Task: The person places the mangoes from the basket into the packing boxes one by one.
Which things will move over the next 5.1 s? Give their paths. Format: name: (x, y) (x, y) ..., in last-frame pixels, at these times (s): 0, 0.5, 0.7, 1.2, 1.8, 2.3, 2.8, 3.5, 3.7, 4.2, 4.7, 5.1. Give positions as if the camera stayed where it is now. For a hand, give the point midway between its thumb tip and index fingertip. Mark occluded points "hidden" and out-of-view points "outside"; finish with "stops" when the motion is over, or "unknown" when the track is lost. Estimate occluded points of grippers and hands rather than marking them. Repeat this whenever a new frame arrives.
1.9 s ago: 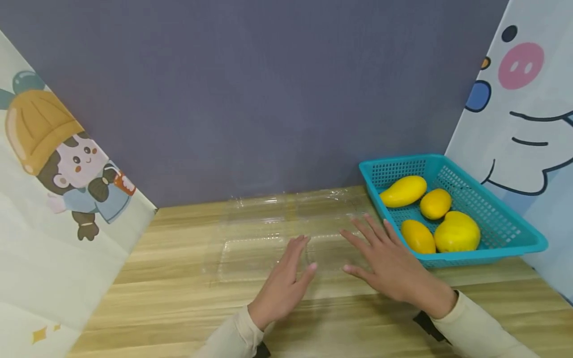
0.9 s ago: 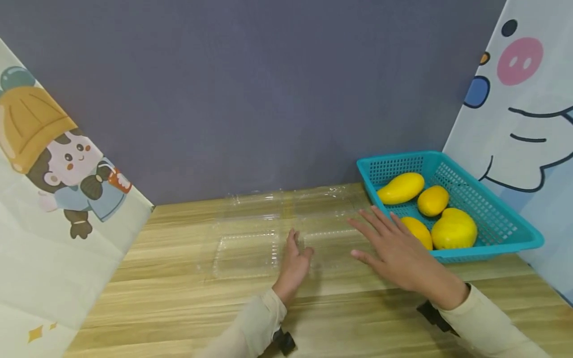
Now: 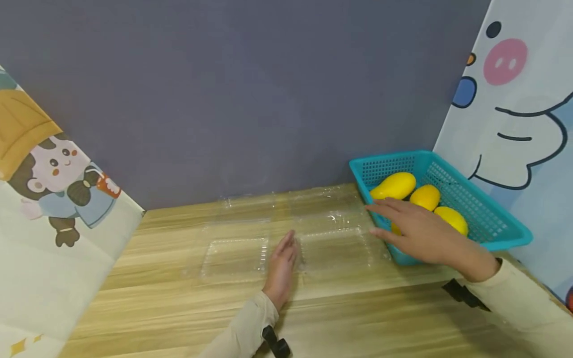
long yellow mango: (395, 187) (395, 187) (395, 187) (391, 190) (390, 192) (389, 192) (391, 196) (388, 185) (388, 185) (382, 184) (380, 187) (377, 188)
right hand: (373, 220) (390, 196) (391, 196) (393, 191) (396, 188) (397, 191) (398, 195) (396, 186) (394, 186) (385, 184) (384, 188) (384, 189)

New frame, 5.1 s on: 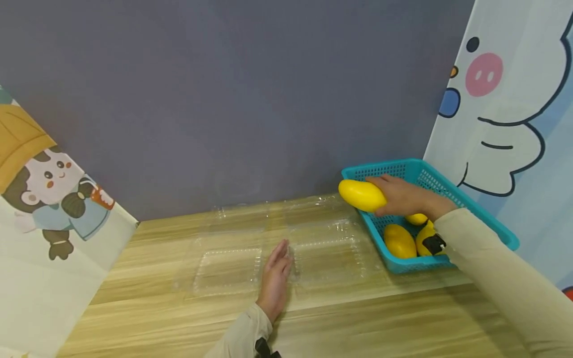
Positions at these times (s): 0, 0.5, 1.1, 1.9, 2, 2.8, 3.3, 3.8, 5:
long yellow mango: (364, 196) (364, 199) (357, 202) (341, 210) (340, 213) (327, 230) (322, 240) (318, 246) (312, 251)
right hand: (373, 196) (372, 202) (366, 206) (348, 215) (345, 218) (332, 234) (327, 243) (323, 249) (317, 254)

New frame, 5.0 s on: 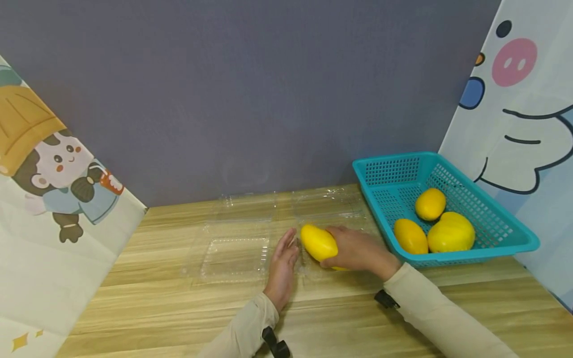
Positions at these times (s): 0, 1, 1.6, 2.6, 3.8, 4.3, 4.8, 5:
right hand: (327, 247) (322, 251) (322, 250) (327, 241) (394, 214) (406, 222) (415, 241) (414, 241)

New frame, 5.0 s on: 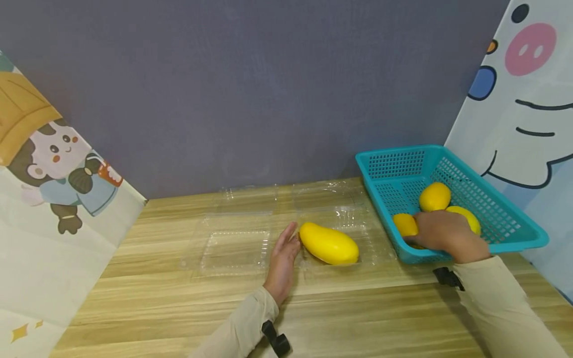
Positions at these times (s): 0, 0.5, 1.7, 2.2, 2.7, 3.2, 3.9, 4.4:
oval orange-yellow mango: (408, 227) (405, 226) (404, 215) (405, 208) (400, 202) (396, 200) (386, 203) (368, 209)
right hand: (418, 237) (412, 228) (412, 219) (412, 212) (405, 204) (399, 202) (386, 202) (372, 211)

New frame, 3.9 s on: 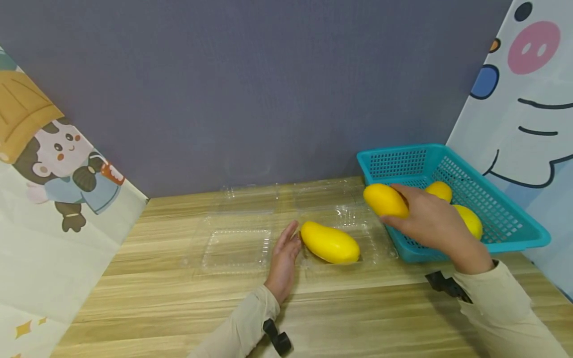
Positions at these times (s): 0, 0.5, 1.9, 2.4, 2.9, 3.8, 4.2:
oval orange-yellow mango: (387, 202) (370, 209) (347, 223) (346, 224) (345, 232) (340, 230) (339, 230)
right hand: (388, 202) (373, 210) (352, 223) (352, 223) (350, 227) (343, 225) (337, 230)

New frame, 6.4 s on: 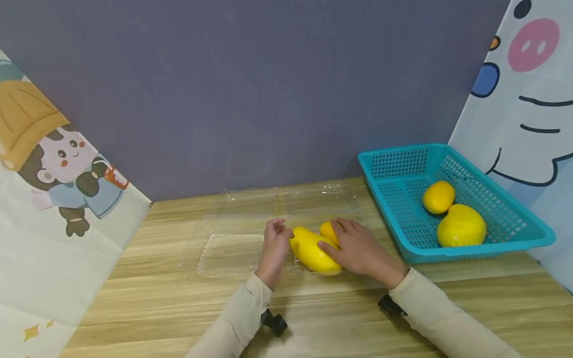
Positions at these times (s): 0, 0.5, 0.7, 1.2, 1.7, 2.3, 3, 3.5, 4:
clear plastic clamshell box: (327, 227) (327, 226) (327, 226) (327, 226) (325, 220) (322, 215) (321, 219) (322, 222) (322, 225)
left hand: (290, 228) (284, 215) (284, 212) (287, 212) (283, 206) (282, 206) (279, 199) (275, 197) (271, 194)
right hand: (329, 233) (334, 215) (342, 209) (358, 202) (361, 197) (365, 192) (360, 192) (361, 189) (366, 179)

